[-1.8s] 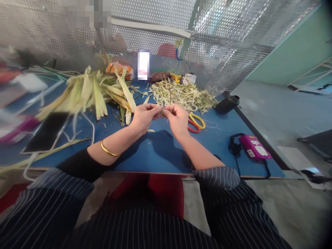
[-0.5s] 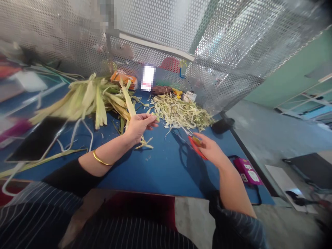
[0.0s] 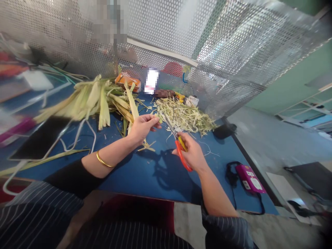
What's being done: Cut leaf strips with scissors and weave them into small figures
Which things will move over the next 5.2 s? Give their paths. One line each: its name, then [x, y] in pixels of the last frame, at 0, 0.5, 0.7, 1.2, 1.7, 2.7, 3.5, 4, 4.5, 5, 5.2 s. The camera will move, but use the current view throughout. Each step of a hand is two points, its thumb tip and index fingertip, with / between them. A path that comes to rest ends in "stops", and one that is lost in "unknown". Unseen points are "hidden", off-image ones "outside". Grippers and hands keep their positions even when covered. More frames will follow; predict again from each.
scissors with red and yellow handles: [178, 140] [177, 146] [178, 147] [179, 140] [177, 123] [175, 125] [175, 132] [171, 138] [169, 137] [178, 132] [184, 129]
small folded leaf strip: [159, 120] [162, 125] [163, 125] [163, 124] [162, 123] [167, 133] [160, 118] [159, 117] [159, 117] [160, 120] [170, 131]
left hand: [160, 118]/[159, 123] [164, 123]/[162, 127] [165, 123]/[162, 126] [164, 122]/[162, 126] [164, 121]/[162, 127] [167, 133]/[166, 134] [160, 115]/[159, 117] [159, 115]/[158, 117] [159, 115]/[158, 118] [160, 117]/[159, 119] [169, 131]/[167, 132]
right hand: [171, 150]/[176, 135] [171, 151]/[173, 140] [172, 151]/[172, 141] [176, 145]/[177, 137] [167, 128]/[172, 121] [167, 133]/[170, 125] [167, 140]/[172, 128] [163, 141]/[166, 135] [163, 141]/[165, 137] [168, 134]/[172, 130] [173, 132]/[178, 125]

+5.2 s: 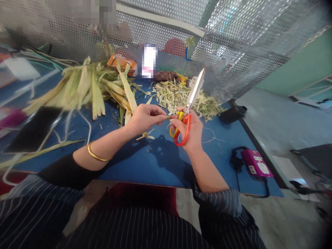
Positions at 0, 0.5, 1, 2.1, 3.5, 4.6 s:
scissors with red and yellow handles: [186, 114] [183, 118] [186, 117] [177, 127] [203, 132] [208, 130]
small folded leaf strip: [169, 117] [167, 124] [170, 118] [159, 109] [161, 109] [172, 121]
left hand: [168, 117]/[167, 118] [168, 124]/[166, 124] [171, 117]/[166, 119] [164, 111]/[160, 112] [165, 106]/[163, 111] [172, 121]/[169, 124]
right hand: [172, 119]/[178, 110] [169, 125]/[172, 116] [168, 120]/[174, 113] [166, 135]/[171, 123] [199, 131]/[201, 127] [170, 126]/[169, 128]

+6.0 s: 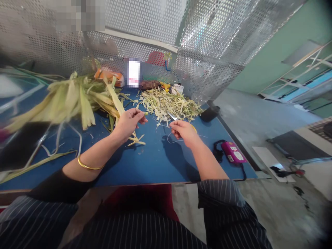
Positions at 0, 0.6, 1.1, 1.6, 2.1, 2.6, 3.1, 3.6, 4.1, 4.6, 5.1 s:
scissors with red and yellow handles: [177, 120] [181, 122] [183, 123] [196, 153] [175, 144] [186, 128] [189, 134] stops
small folded leaf strip: [144, 113] [155, 116] [151, 113] [151, 113] [152, 115] [151, 116] [152, 117] [160, 119] [161, 118] [156, 120] [150, 122]
star-shaped woven leaf figure: [136, 140] [136, 140] [136, 140] [136, 140] [136, 140] [136, 140] [136, 140] [136, 140] [136, 140] [135, 140] [141, 126]
thin white thread: [170, 137] [165, 121] [166, 127] [165, 127] [172, 126] [167, 124] [161, 122] [157, 121] [152, 123] [156, 126] [150, 130]
left hand: [145, 113]/[145, 117] [157, 116]/[154, 121] [152, 114]/[149, 118] [151, 112]/[149, 116] [154, 115]/[150, 119] [153, 115]/[149, 120] [153, 118]/[152, 121] [153, 119]/[154, 121] [149, 116]/[149, 111] [137, 143]/[133, 134] [143, 124]/[139, 128]
right hand: [171, 125]/[172, 126] [171, 118]/[169, 119] [191, 129]/[190, 115] [208, 149]/[186, 146] [176, 136]/[167, 144] [187, 129]/[190, 127] [152, 117]/[153, 114] [162, 116]/[163, 117] [162, 118]/[164, 119] [174, 112]/[174, 112] [156, 122]/[157, 123]

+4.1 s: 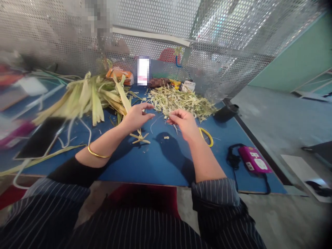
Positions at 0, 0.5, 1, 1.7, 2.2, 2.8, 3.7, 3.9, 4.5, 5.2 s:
small folded leaf strip: [167, 117] [161, 119] [155, 121] [156, 125] [154, 129] [153, 122] hidden hidden hidden hidden
star-shaped woven leaf figure: [140, 138] [140, 138] [146, 124] [152, 128] [153, 131] [150, 125] [153, 133] [153, 134] [153, 127] [151, 127]
thin white thread: [157, 121] [162, 125] [155, 128] hidden hidden hidden hidden hidden hidden hidden
left hand: [155, 115]/[155, 109] [141, 142]/[138, 132] [148, 122]/[144, 126] [154, 126]/[155, 127] [155, 127]/[156, 131] [151, 124]/[152, 125] [153, 135]/[153, 138] [151, 138]/[152, 141] [156, 129]/[157, 126] [156, 128]/[154, 126]
right hand: [169, 116]/[170, 118] [182, 111]/[181, 111] [161, 121]/[162, 121] [159, 124]/[160, 125] [156, 128]/[158, 129] [161, 124]/[155, 120] [154, 131]/[152, 130] [153, 134]/[150, 131] [158, 124]/[159, 127] [156, 124]/[157, 127]

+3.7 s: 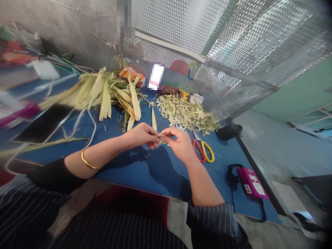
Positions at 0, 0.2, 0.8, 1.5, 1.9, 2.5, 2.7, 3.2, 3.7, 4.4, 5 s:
left hand: [160, 141]/[160, 144] [158, 143]/[158, 147] [166, 136]/[166, 133] [164, 134]/[162, 132] [161, 134]/[160, 132] [161, 132]/[161, 134] [162, 132]/[161, 134] [160, 132]/[159, 134] [162, 133]/[160, 133] [162, 135]/[161, 135] [160, 136]/[161, 135]
right hand: [162, 137]/[160, 136] [160, 140]/[158, 136] [168, 130]/[168, 133] [165, 131]/[165, 134] [164, 133]/[163, 133] [168, 133]/[164, 134] [167, 133]/[163, 134] [163, 137]/[161, 134] [162, 137]/[162, 134] [165, 133]/[163, 135] [163, 134]/[164, 140]

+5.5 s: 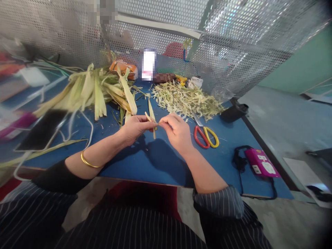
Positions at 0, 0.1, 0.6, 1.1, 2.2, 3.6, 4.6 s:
star-shaped woven leaf figure: [154, 126] [154, 126] [156, 126] [141, 118] [158, 121] [150, 114] [158, 126]
thin white thread: hidden hidden hidden [160, 122] [174, 126] [176, 114] [166, 129]
left hand: [159, 125]/[156, 126] [159, 126]/[157, 127] [158, 129]/[158, 129] [145, 112]/[142, 115] [164, 117]/[166, 118] [156, 111]/[152, 114] [164, 128]/[162, 128]
right hand: [163, 123]/[161, 126] [162, 123]/[162, 127] [160, 121]/[161, 132] [171, 121]/[171, 120] [168, 113]/[169, 116] [204, 108]/[204, 109] [166, 119]/[162, 123]

